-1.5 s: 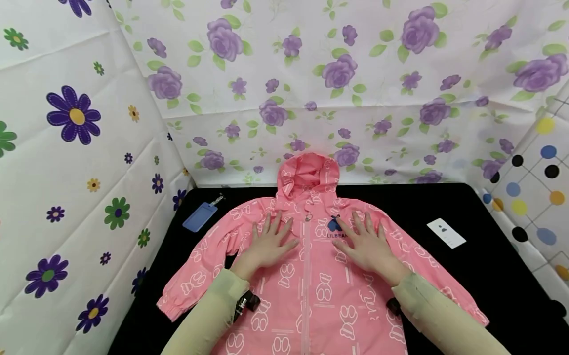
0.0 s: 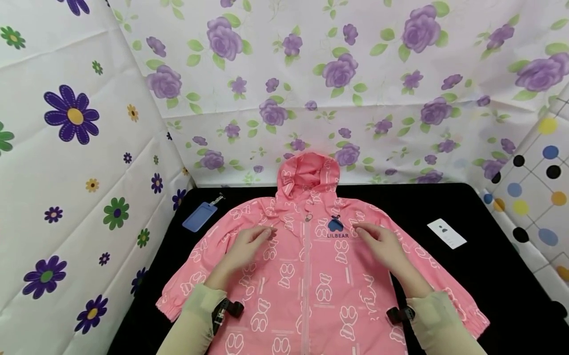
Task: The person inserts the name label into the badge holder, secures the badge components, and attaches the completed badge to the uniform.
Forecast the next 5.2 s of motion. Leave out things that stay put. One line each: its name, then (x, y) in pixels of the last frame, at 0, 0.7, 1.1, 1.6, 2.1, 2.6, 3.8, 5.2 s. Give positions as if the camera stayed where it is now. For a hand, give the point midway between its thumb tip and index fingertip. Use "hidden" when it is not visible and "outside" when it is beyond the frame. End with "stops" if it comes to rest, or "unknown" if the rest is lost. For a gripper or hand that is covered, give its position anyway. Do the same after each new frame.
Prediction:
blue badge holder: (200, 217) (200, 217) (200, 217) (200, 217) (202, 212) (202, 211) (202, 213) (233, 208)
metal clip with clear strap: (218, 199) (218, 199) (218, 199) (218, 199) (217, 199) (217, 200) (215, 200) (262, 195)
left hand: (271, 228) (236, 222) (221, 220) (213, 217) (204, 208) (202, 208) (200, 212) (230, 202)
right hand: (350, 225) (350, 234) (350, 235) (350, 235) (344, 237) (342, 238) (339, 238) (341, 222)

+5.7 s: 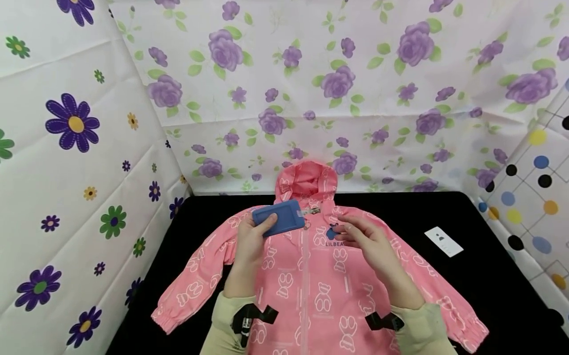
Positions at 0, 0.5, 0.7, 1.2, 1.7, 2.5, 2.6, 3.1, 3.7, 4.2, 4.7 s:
blue badge holder: (278, 218) (300, 228) (302, 229) (303, 229) (309, 230) (309, 233) (309, 232) (317, 238) (318, 245) (317, 240) (318, 227)
metal clip with clear strap: (312, 210) (334, 228) (334, 230) (337, 231) (342, 232) (340, 236) (340, 235) (339, 236) (335, 238) stops
left hand: (273, 213) (293, 222) (295, 223) (295, 220) (295, 219) (288, 217) (288, 217) (296, 220) (318, 231) stops
right hand: (336, 219) (332, 223) (333, 228) (335, 229) (343, 228) (341, 231) (342, 230) (341, 232) (337, 233) stops

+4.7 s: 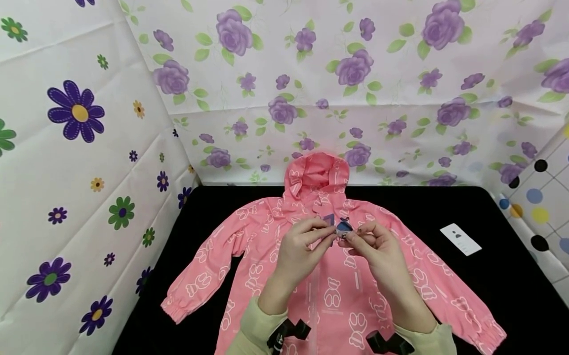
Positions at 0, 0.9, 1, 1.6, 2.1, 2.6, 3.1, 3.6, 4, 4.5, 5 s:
left hand: (331, 231) (331, 233) (330, 233) (327, 235) (322, 236) (319, 236) (319, 231) (319, 228) (319, 227) (318, 227) (313, 220)

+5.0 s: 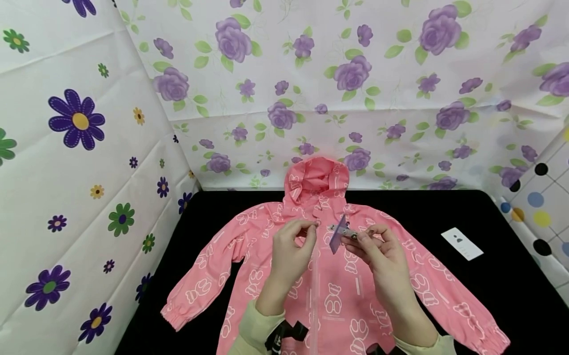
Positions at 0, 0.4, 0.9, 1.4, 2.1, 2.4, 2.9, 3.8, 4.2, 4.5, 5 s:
blue badge holder: (338, 235) (340, 231) (339, 229) (338, 230) (334, 227) (332, 227) (330, 231) (318, 226) (318, 223) stops
metal clip with clear strap: (350, 235) (355, 231) (359, 229) (361, 231) (365, 230) (367, 229) (365, 232) (367, 234) (365, 241) (357, 249) (356, 254)
left hand: (313, 225) (320, 227) (326, 229) (327, 232) (315, 227) (315, 229) (314, 229) (307, 225) (305, 224) stops
right hand: (356, 232) (361, 230) (365, 229) (366, 228) (370, 225) (371, 224) (368, 225) (370, 226) (367, 226) (356, 234) (355, 241)

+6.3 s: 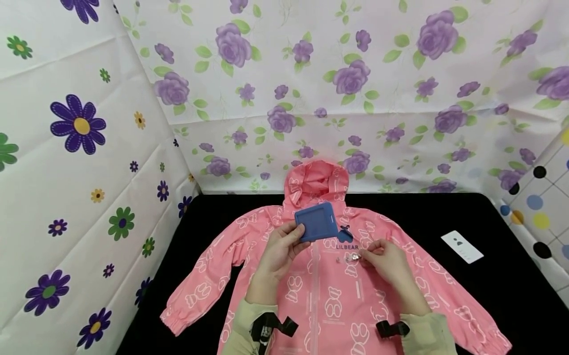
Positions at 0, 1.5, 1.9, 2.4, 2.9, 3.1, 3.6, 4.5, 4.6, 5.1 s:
blue badge holder: (316, 222) (324, 223) (322, 224) (321, 224) (321, 223) (324, 228) (328, 233) (338, 242) (340, 243) (343, 245)
left hand: (303, 224) (308, 227) (306, 227) (306, 227) (304, 228) (306, 229) (312, 228) (313, 236) (314, 238) (317, 241)
right hand: (358, 250) (365, 234) (363, 234) (363, 234) (361, 235) (361, 234) (357, 236) (354, 238) stops

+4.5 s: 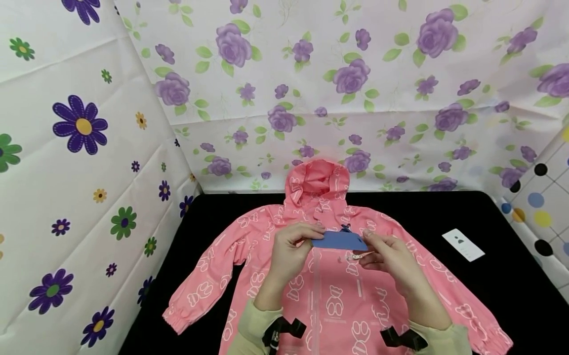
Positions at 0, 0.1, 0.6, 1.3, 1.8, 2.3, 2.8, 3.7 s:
left hand: (314, 235) (314, 236) (318, 239) (315, 221) (314, 223) (321, 233) stops

